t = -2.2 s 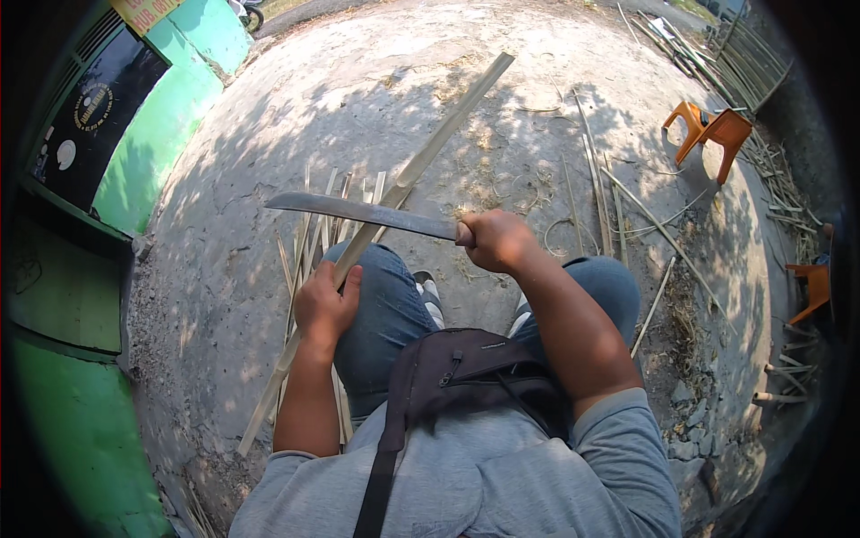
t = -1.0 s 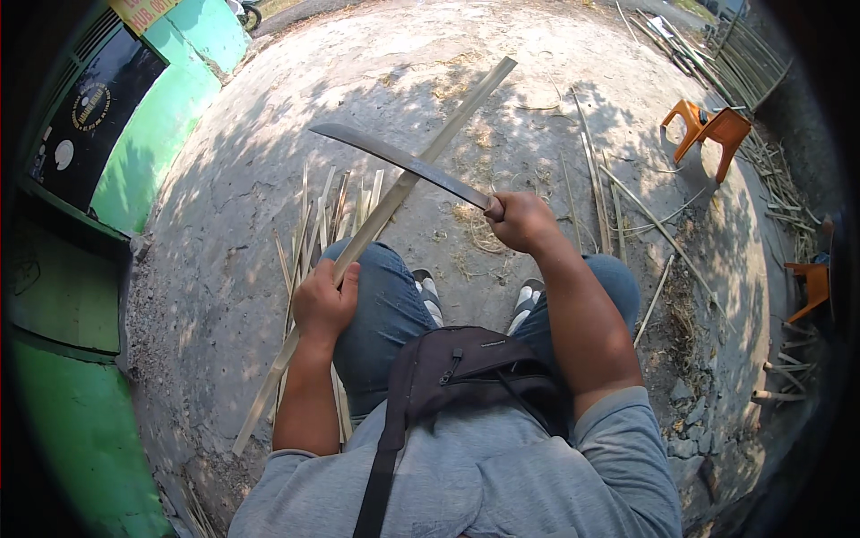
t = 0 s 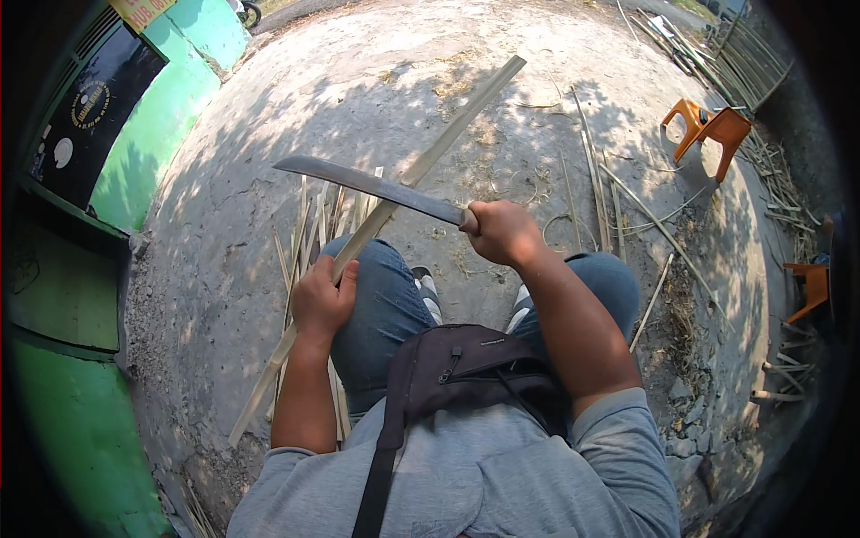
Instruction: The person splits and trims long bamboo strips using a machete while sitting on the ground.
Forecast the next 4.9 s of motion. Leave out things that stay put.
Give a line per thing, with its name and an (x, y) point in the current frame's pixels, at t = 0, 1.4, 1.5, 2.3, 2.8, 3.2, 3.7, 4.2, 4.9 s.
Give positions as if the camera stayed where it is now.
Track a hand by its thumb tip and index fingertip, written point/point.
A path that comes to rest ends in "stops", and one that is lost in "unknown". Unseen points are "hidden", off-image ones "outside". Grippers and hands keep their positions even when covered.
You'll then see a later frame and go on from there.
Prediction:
machete with wooden handle: (390, 191) (393, 197) (390, 203) (383, 209) (389, 188) (382, 211) (433, 147) (389, 190) (387, 199)
right hand: (478, 223)/(480, 220) (474, 226)/(475, 223) (471, 230)/(472, 227) (468, 230)/(470, 229) (470, 222)/(474, 224) (465, 230)/(471, 232) (505, 202)/(503, 201) (476, 216)/(479, 218) (477, 220)/(476, 219)

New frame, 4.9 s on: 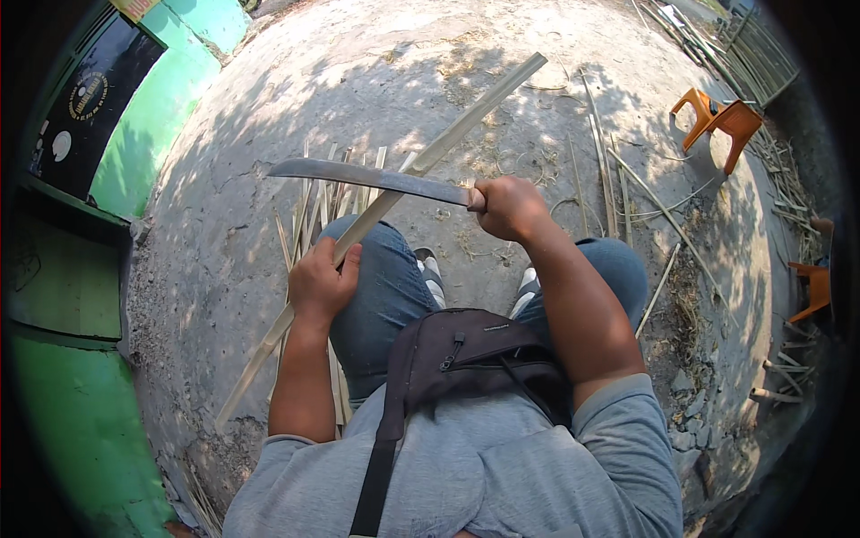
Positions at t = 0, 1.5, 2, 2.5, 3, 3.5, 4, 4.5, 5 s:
machete with wooden handle: (388, 180) (383, 194) (429, 128) (396, 168) (379, 169) (382, 179) (423, 141) (407, 158) (384, 184)
right hand: (481, 202)/(479, 201) (469, 211)/(473, 213) (486, 198)/(490, 191) (481, 208)/(482, 201) (476, 207)/(473, 204) (469, 215)/(470, 213) (493, 194)/(495, 192) (489, 197)/(490, 197) (468, 220)/(469, 217)

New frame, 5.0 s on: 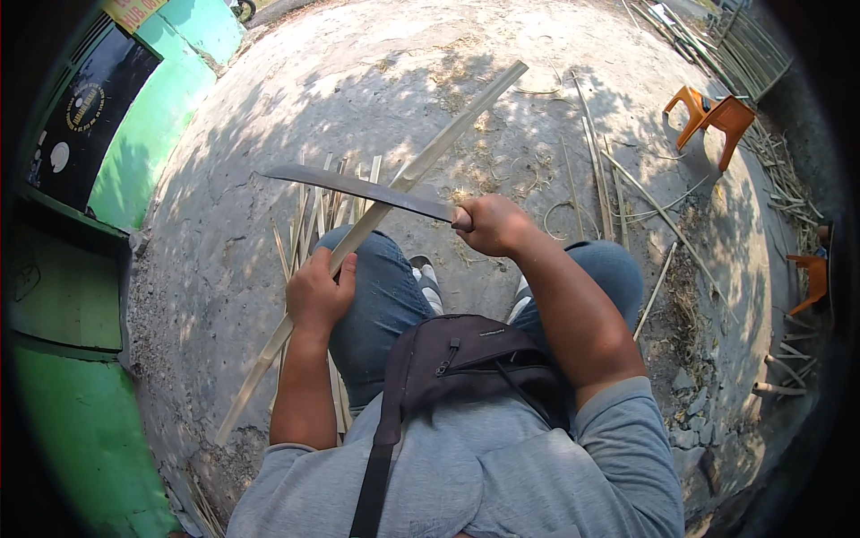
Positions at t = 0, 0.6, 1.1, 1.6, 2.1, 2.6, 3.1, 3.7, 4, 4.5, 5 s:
machete with wooden handle: (376, 192) (386, 180) (382, 177) (381, 175) (380, 178) (381, 178) (381, 178) (407, 142) (383, 171) (381, 194) (374, 210)
right hand: (461, 226)/(462, 223) (472, 216)/(473, 214) (465, 223)/(465, 215) (460, 228)/(466, 220) (459, 228)/(466, 220) (460, 226)/(469, 217) (460, 223)/(467, 215) (478, 192)/(484, 192) (465, 201)/(470, 201) (465, 209)/(469, 210) (459, 221)/(464, 221)

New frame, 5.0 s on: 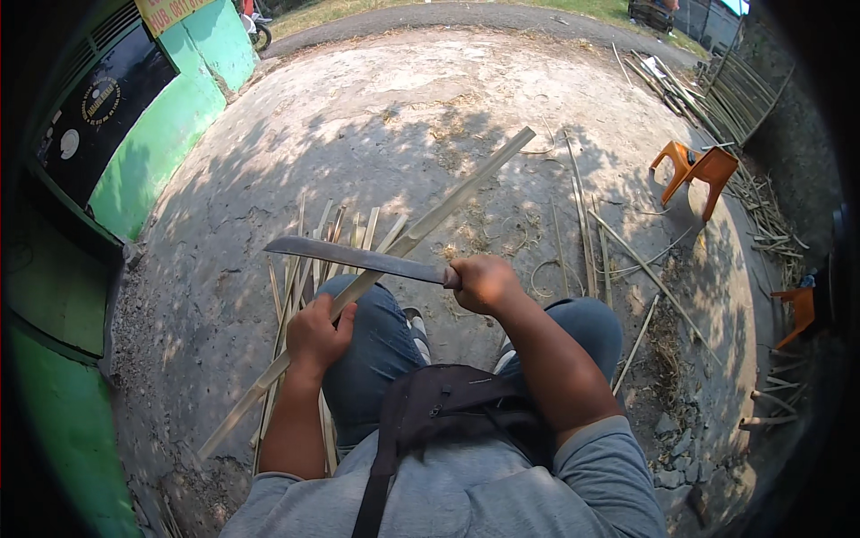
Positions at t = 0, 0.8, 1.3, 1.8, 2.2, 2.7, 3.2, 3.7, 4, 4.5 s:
machete with wooden handle: (376, 261) (409, 213) (387, 239) (373, 265) (403, 215) (394, 233) (375, 264) (376, 262) (372, 273) (394, 224)
right hand: (454, 277)/(458, 278) (477, 253)/(483, 256) (472, 265)/(474, 261) (464, 283)/(459, 280) (473, 265)/(475, 264) (472, 263)/(476, 264) (463, 274)/(465, 273) (460, 276)/(463, 274) (457, 273)/(464, 272) (468, 258)/(477, 259)

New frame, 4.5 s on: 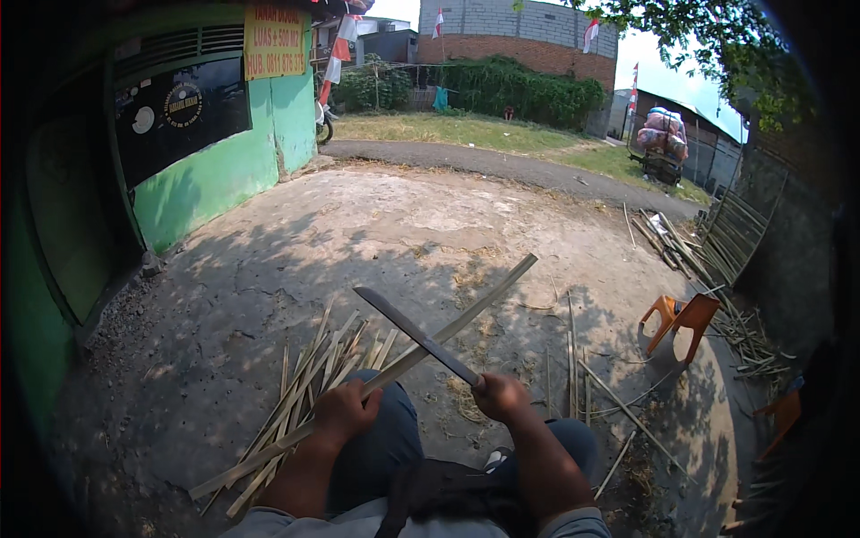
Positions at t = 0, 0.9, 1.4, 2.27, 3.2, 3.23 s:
machete with wooden handle: (426, 342) (409, 369) (432, 343) (405, 368) (427, 346) (426, 346)

